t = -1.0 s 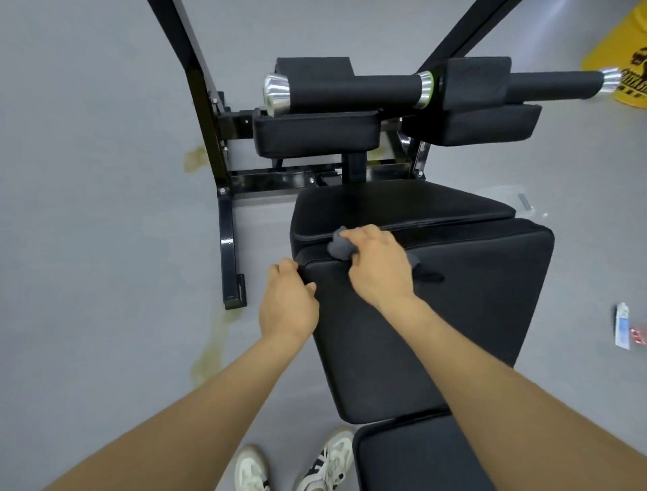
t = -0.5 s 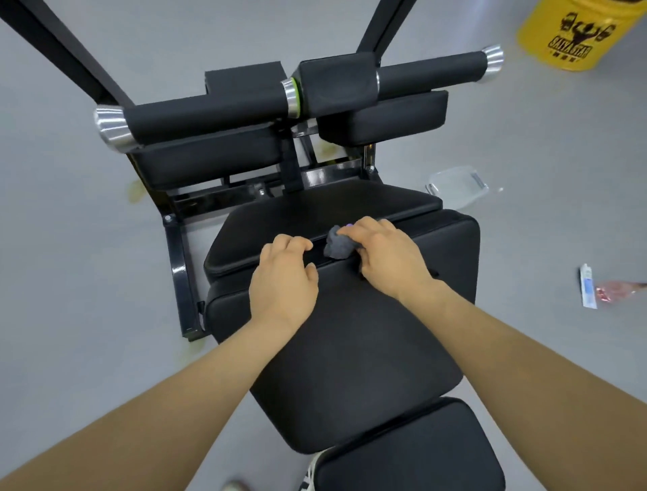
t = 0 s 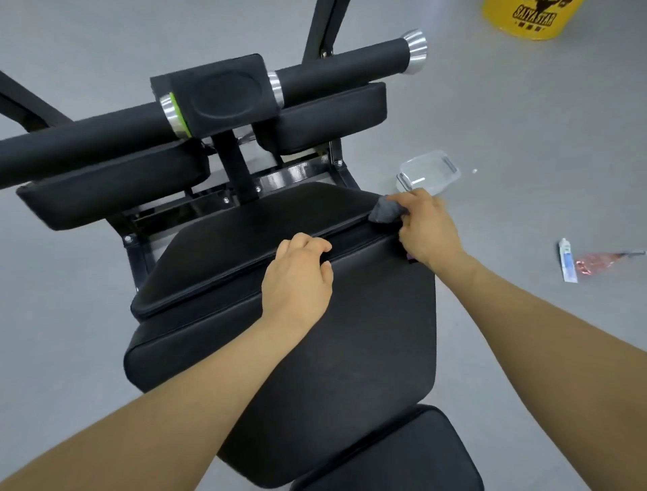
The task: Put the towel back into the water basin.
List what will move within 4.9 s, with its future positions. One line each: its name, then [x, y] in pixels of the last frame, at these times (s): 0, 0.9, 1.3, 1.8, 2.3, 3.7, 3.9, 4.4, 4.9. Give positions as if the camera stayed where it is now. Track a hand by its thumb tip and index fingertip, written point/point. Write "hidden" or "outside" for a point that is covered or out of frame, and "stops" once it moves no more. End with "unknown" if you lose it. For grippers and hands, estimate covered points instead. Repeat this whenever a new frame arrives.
gray and purple towel: [387, 212] outside hidden hidden hidden hidden hidden outside outside
left hand: [325, 252]/[327, 234] outside/[500, 452] unknown
right hand: [413, 218]/[388, 197] outside unknown

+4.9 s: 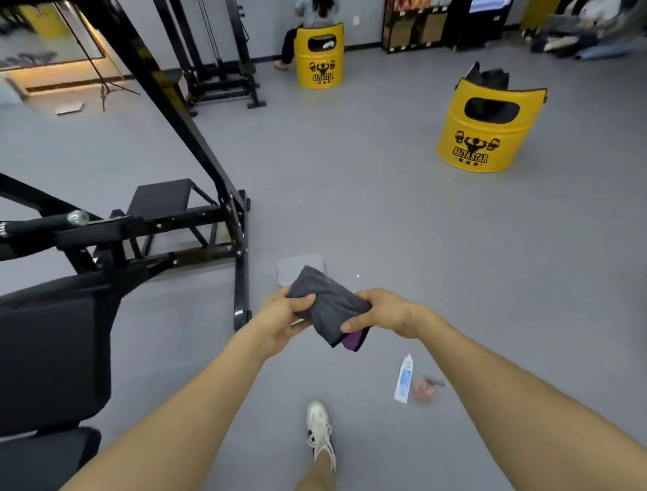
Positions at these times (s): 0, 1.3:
gray and purple towel: [330, 307] [285, 233]
left hand: [315, 299]/[317, 287] [265, 243]/[263, 246]
right hand: [342, 332]/[343, 317] [294, 232]/[291, 233]

